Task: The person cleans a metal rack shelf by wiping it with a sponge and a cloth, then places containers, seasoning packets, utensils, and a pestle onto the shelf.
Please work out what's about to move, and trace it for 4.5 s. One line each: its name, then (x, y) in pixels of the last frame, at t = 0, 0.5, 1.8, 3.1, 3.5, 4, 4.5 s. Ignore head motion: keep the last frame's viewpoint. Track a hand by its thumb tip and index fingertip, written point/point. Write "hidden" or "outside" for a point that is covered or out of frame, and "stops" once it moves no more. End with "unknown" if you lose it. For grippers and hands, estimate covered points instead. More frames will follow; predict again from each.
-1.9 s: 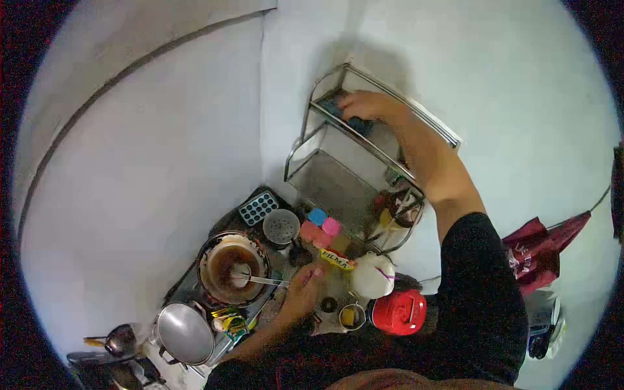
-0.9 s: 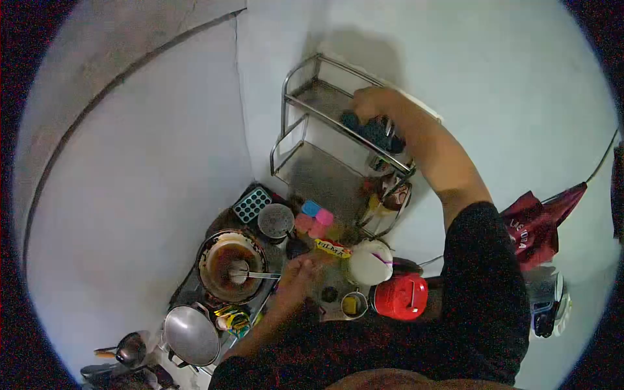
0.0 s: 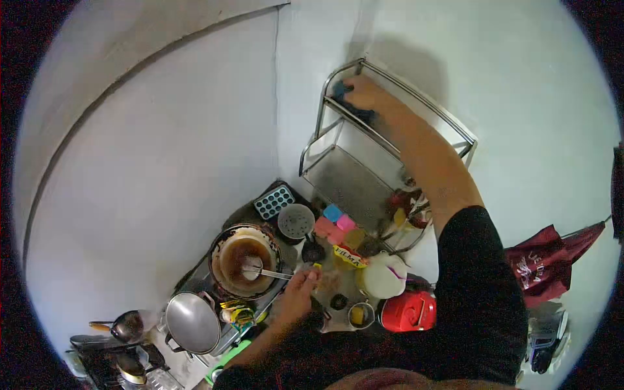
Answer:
teal chenille cleaning cloth: (351, 101) (414, 148) (461, 319) (432, 328) (431, 331) (488, 255) (399, 132)
bunch of metal forks: hidden hidden (432, 147) (435, 135) (437, 147) (402, 135) (341, 224)
left hand: (310, 276)/(315, 273) (330, 273)/(337, 269) (440, 169)/(427, 141) (445, 142)/(433, 131) (458, 131)/(444, 119) (393, 110)/(375, 112) (323, 213)/(312, 221)
right hand: (345, 98)/(342, 91) (406, 146)/(391, 145) (472, 324)/(478, 307) (443, 331)/(446, 316) (441, 335)/(446, 319) (495, 259)/(499, 246) (410, 125)/(397, 116)

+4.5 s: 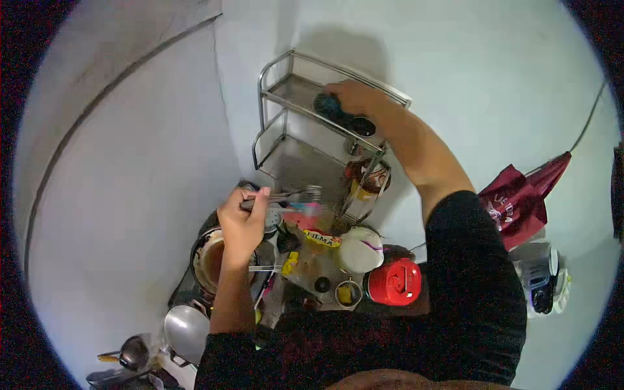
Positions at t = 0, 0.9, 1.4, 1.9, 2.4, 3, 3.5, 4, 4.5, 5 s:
teal chenille cleaning cloth: (332, 108) (364, 132) (361, 127) (316, 104) (367, 108) (341, 111) (287, 90) (289, 110) (285, 113) (250, 73)
bunch of metal forks: (285, 198) (294, 221) (291, 225) (291, 226) (293, 227) (289, 229) (284, 244) (301, 244) (293, 249) (278, 260)
left hand: (265, 191)/(258, 200) (275, 209)/(267, 216) (272, 212)/(265, 219) (274, 213)/(266, 222) (274, 213)/(265, 219) (272, 217)/(263, 223) (268, 234)/(262, 241) (286, 230)/(278, 238) (280, 236)/(272, 243) (262, 254)/(258, 260)
right hand: (341, 100)/(328, 94) (368, 130)/(373, 129) (352, 119)/(353, 120) (325, 112)/(317, 104) (378, 104)/(372, 100) (345, 104)/(346, 100) (284, 83)/(288, 83) (305, 118)/(291, 111) (299, 112)/(287, 109) (257, 74)/(256, 65)

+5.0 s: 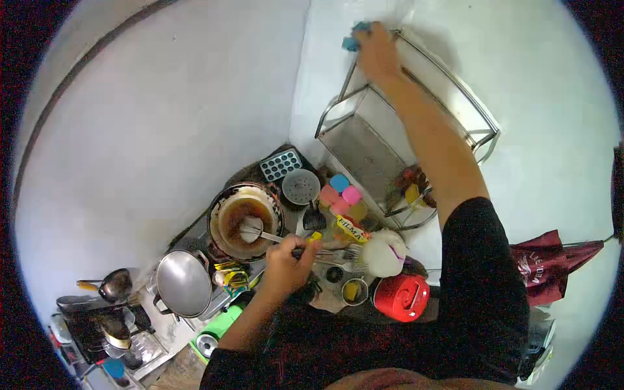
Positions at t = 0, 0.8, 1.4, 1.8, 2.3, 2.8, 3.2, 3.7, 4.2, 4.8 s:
teal chenille cleaning cloth: (357, 37) (315, 134) (367, 93) (351, 96) (373, 146) (460, 175) (442, 183) (438, 221) (472, 155) (507, 154)
bunch of metal forks: (331, 255) (316, 265) (317, 260) (325, 253) (350, 252) (371, 259) (376, 261) (377, 262) (381, 271) (387, 275)
left hand: (315, 244)/(307, 249) (300, 254)/(290, 259) (302, 252)/(293, 257) (313, 245)/(304, 250) (332, 238)/(324, 241) (359, 239)/(348, 242) (367, 243)/(353, 246) (370, 245)/(355, 243) (377, 251)/(364, 252) (385, 255)/(371, 255)
right hand: (365, 42)/(367, 32) (318, 139)/(318, 129) (368, 105)/(367, 91) (356, 105)/(353, 91) (380, 150)/(378, 136) (453, 189)/(462, 180) (435, 199)/(442, 186) (439, 221)/(447, 213) (474, 163)/(478, 153) (505, 153)/(507, 146)

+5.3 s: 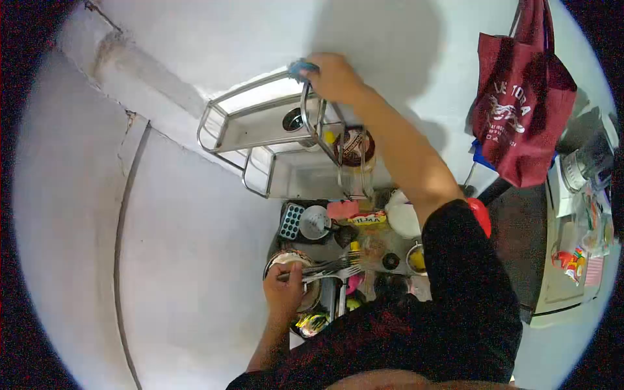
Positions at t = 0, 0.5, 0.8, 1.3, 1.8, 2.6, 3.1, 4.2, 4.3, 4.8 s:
teal chenille cleaning cloth: (303, 70) (340, 181) (386, 244) (408, 269) (419, 275) (421, 282) (452, 277) (403, 293) stops
bunch of metal forks: (323, 270) (316, 268) (291, 237) (236, 161) (265, 118) (282, 121) stops
left hand: (299, 265)/(293, 270) (289, 263)/(285, 271) (251, 249)/(253, 259) (199, 164)/(204, 176) (238, 101)/(238, 111) (279, 105)/(267, 105) (318, 168)/(313, 154) (389, 268)/(392, 253) (391, 263)/(395, 250) (391, 268)/(389, 253)
right hand: (303, 73)/(303, 66) (348, 183)/(340, 172) (387, 236)/(385, 226) (413, 261)/(409, 253) (427, 269)/(425, 262) (425, 278)/(426, 269) (466, 274)/(459, 265) (410, 287)/(409, 288) (407, 285)/(407, 287) (406, 283)/(406, 283)

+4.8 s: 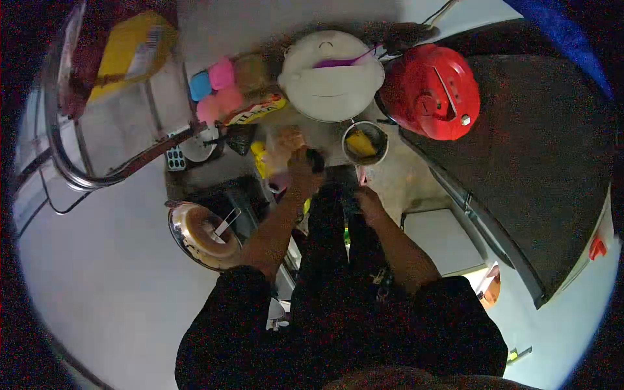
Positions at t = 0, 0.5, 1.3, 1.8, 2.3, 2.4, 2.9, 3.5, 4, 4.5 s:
teal chenille cleaning cloth: (350, 202) (335, 200) (396, 200) (396, 236) (394, 219) (390, 222) (358, 204) (312, 229) (98, 207) (116, 84)
small jar with black lid: (313, 161) (212, 265) hidden hidden hidden hidden hidden hidden hidden hidden
left hand: (323, 173)/(314, 149) (229, 310)/(178, 258) unknown
right hand: (353, 190)/(352, 186) (345, 192)/(337, 187) (408, 199)/(399, 199) (401, 240)/(395, 235) (399, 219)/(391, 220) (391, 234)/(387, 223) (358, 213)/(349, 201) (332, 233)/(316, 225) (354, 228)/(347, 202) (404, 225)/(400, 208)

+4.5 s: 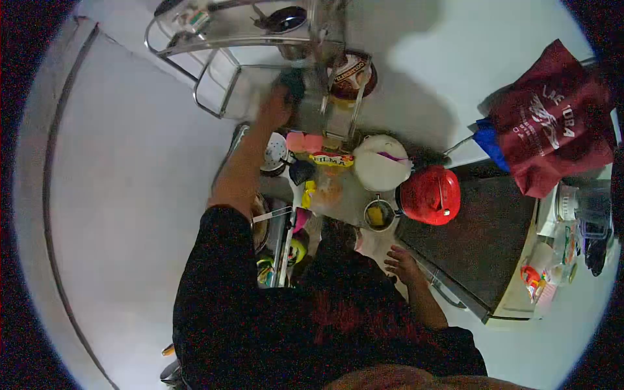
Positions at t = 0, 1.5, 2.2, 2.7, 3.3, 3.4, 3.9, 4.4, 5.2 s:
teal chenille cleaning cloth: (292, 84) (337, 213) (355, 206) stops
left hand: (289, 98)/(286, 89) (333, 221)/(331, 216) (342, 221)/(336, 213) (334, 255)/(331, 249) (340, 280)/(339, 274) (342, 284)/(342, 278) (371, 285)/(370, 278) (352, 288)/(351, 282) (280, 297)/(277, 292)
right hand: (395, 250)/(393, 247) (455, 298)/(451, 299) (455, 296)/(452, 297) (444, 283)/(445, 280) (447, 275)/(447, 273) (439, 284)/(439, 281) (409, 282)/(410, 274) (399, 287)/(397, 282) (292, 279)/(290, 274)

